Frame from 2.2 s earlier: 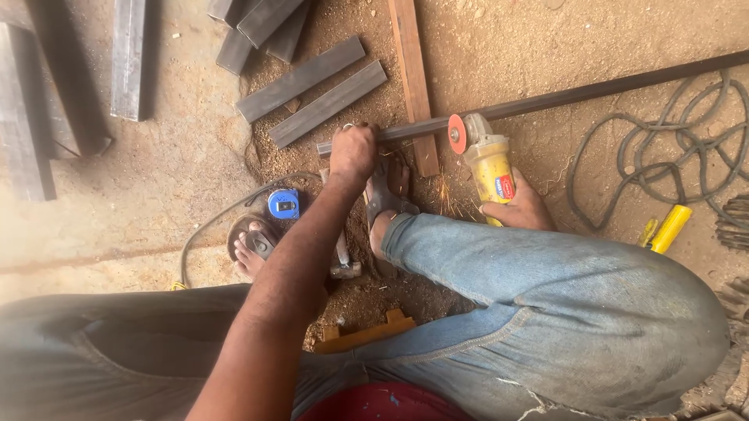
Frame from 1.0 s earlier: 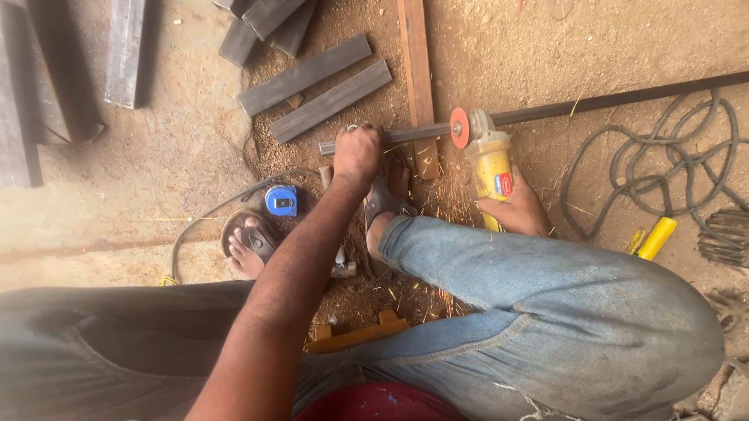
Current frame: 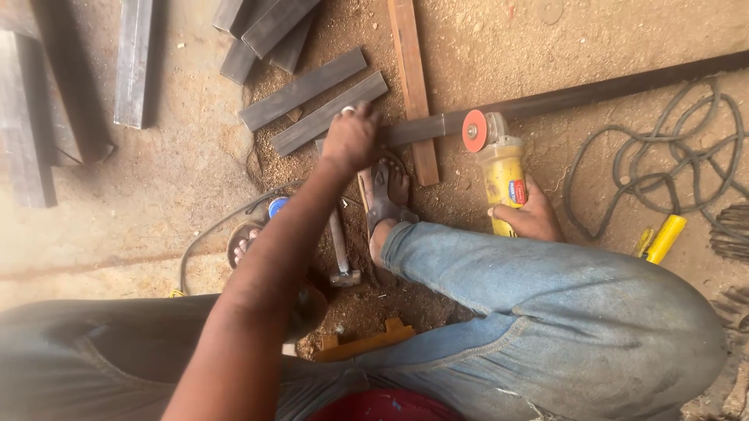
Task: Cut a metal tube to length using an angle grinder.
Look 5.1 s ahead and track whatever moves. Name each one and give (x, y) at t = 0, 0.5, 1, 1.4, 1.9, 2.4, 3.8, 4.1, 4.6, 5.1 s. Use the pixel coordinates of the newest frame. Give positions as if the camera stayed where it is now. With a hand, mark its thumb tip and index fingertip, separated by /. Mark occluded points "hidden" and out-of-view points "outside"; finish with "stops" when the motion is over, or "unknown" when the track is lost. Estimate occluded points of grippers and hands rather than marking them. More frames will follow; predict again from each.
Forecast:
yellow angle grinder: (502, 167) (493, 170) (491, 169) (490, 169) (489, 175) (485, 182) (474, 161) stops
long dark metal tube: (550, 101) (562, 106) (552, 109) (549, 109) (552, 108) (556, 112) (535, 97) stops
left hand: (384, 152)/(374, 124) (380, 158)/(382, 144) (388, 164)/(389, 148) (388, 165)/(388, 151) (382, 165)/(386, 147) (380, 169)/(384, 150) (376, 160)/(362, 117) (379, 163)/(360, 123) (380, 158)/(362, 120) (385, 164)/(365, 120)
right hand: (494, 209)/(506, 179) (489, 212)/(497, 181) (487, 213)/(500, 178) (487, 214)/(503, 178) (485, 221)/(498, 188) (481, 225)/(494, 194) (470, 203)/(497, 151) (469, 201)/(500, 154) (469, 198)/(494, 153) (466, 195)/(496, 149)

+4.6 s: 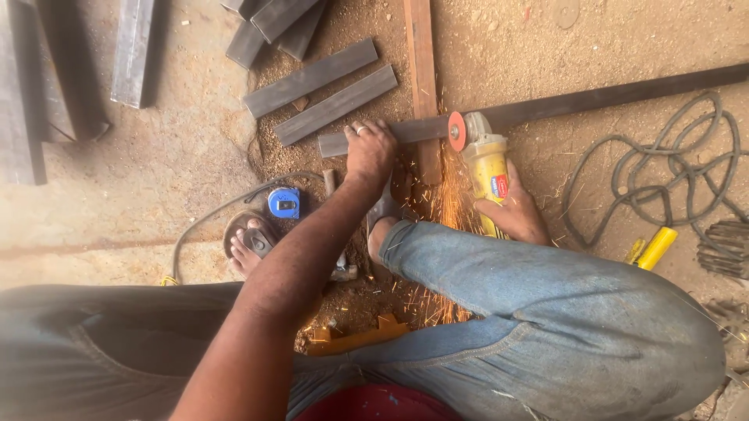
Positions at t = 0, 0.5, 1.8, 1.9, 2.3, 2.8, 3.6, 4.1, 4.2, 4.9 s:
yellow angle grinder: (486, 165) (485, 160) (525, 166) (525, 165) (530, 161) (533, 141) hidden hidden hidden (535, 187)
long dark metal tube: (550, 106) (551, 105) (610, 85) stops
short gray metal tube: (336, 104) (336, 104) (336, 104) (336, 104) (342, 94) (375, 110) (404, 124) (424, 133) (427, 134) (384, 141)
short dark metal tube: hidden hidden (338, 21) (337, 20) (328, 55) stops
left hand: (388, 158)/(372, 119) (392, 164)/(374, 119) (301, 28)/(299, 33) (298, 22)/(300, 29) (311, 116)/(310, 96) (362, 148)/(345, 115) (275, 144)/(256, 132) (305, 111)/(291, 98) (338, 115)/(328, 100) (384, 149)/(381, 129)
right hand: (478, 203)/(504, 158) (475, 200)/(507, 154) (513, 204)/(525, 165) (513, 204)/(525, 166) (515, 202)/(528, 161) (517, 189)/(530, 151) (469, 148)/(464, 109) unknown

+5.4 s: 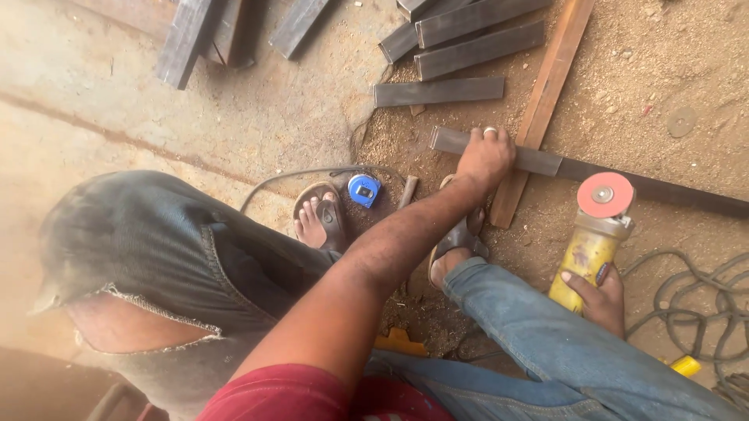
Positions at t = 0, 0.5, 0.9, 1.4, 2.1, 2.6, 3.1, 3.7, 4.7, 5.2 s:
yellow angle grinder: (592, 240) (586, 258) (578, 254) (573, 243) (585, 253) (584, 246) (573, 244) (574, 241) (577, 236) (588, 248)
long dark metal tube: (641, 187) (641, 187) (641, 187) (641, 187) (641, 187) (706, 203) (692, 203) (691, 204) (681, 206) (685, 209)
short gray metal tube: (496, 152) (501, 170) (503, 170) (501, 165) (504, 169) (489, 127) stops
left hand: (494, 163)/(500, 139) (497, 179)/(501, 164) (488, 178)/(499, 158) (482, 172)/(493, 155) (487, 171)/(497, 158) (473, 175)/(483, 161) (476, 174)/(481, 162) (472, 180)/(481, 164) (468, 186)/(482, 163) (493, 187)/(482, 167)
right hand: (567, 276)/(575, 258) (561, 282)/(596, 250) (560, 274)/(597, 242) (555, 268)/(597, 236) (565, 276)/(599, 241) (562, 272)/(598, 235) (554, 267)/(599, 235) (553, 263)/(596, 234) (555, 257)/(599, 228) (565, 269)/(595, 239)

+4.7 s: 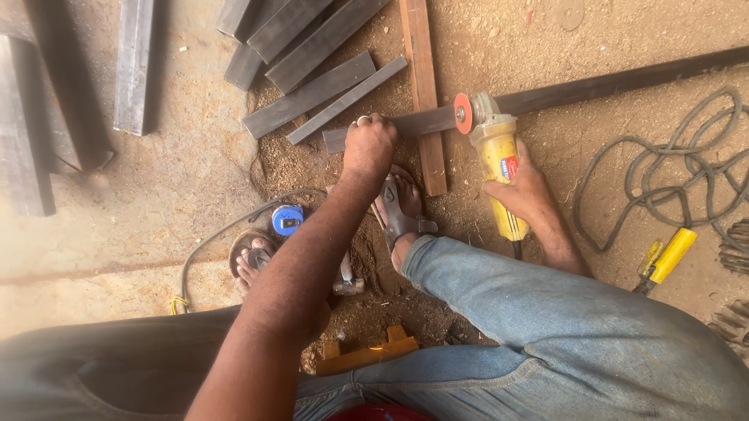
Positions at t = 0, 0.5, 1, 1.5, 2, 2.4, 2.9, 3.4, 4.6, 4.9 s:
yellow angle grinder: (497, 154) (511, 163) (503, 169) (500, 165) (502, 164) (501, 166) (511, 175) (511, 172) (502, 168) (498, 172)
left hand: (373, 158)/(374, 128) (397, 146)/(379, 130) (378, 151)/(380, 129) (378, 153)/(381, 130) (381, 152)/(382, 131) (381, 156)/(382, 131) (391, 139)/(375, 128) (384, 151)/(376, 127) (384, 157)/(384, 135) (383, 158)/(383, 139)
right hand: (486, 187)/(516, 135) (497, 195)/(515, 149) (492, 204)/(512, 153) (488, 197)/(517, 147) (490, 198)/(522, 146) (489, 198)/(523, 148) (499, 205)/(518, 161) (499, 204)/(521, 153) (492, 202)/(522, 151) (488, 205)/(519, 154)

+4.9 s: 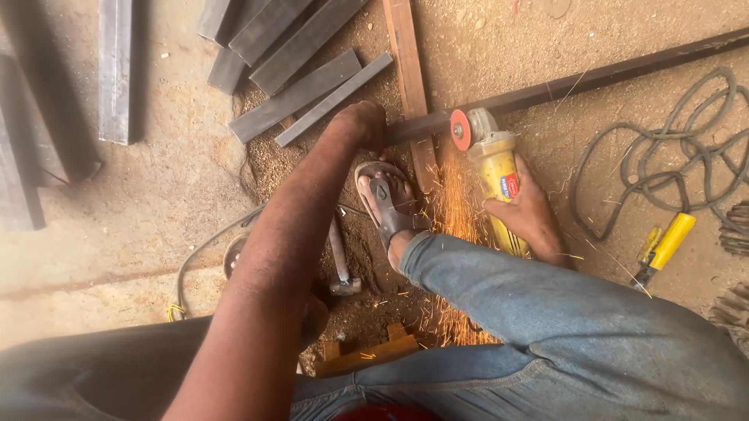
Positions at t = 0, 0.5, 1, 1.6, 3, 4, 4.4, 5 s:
yellow angle grinder: (495, 171) (509, 180) (496, 187) (491, 187) (486, 179) (487, 175) (484, 178) (532, 143)
long dark metal tube: (548, 91) (545, 103) (535, 107) (536, 105) (535, 108) (536, 110) (591, 98) (591, 98)
left hand: (379, 160)/(379, 141) (375, 160)/(371, 151) (377, 167)/(381, 138) (374, 176)/(379, 138) (377, 174)/(378, 138) (380, 173)/(378, 141) (380, 182)/(375, 141) (499, 225)/(516, 193)
right hand: (486, 204)/(516, 152) (495, 212)/(515, 161) (491, 218)/(504, 171) (485, 223)/(509, 170) (480, 215)/(508, 167) (479, 210)/(506, 162) (478, 211)/(503, 161) (515, 174)/(529, 146)

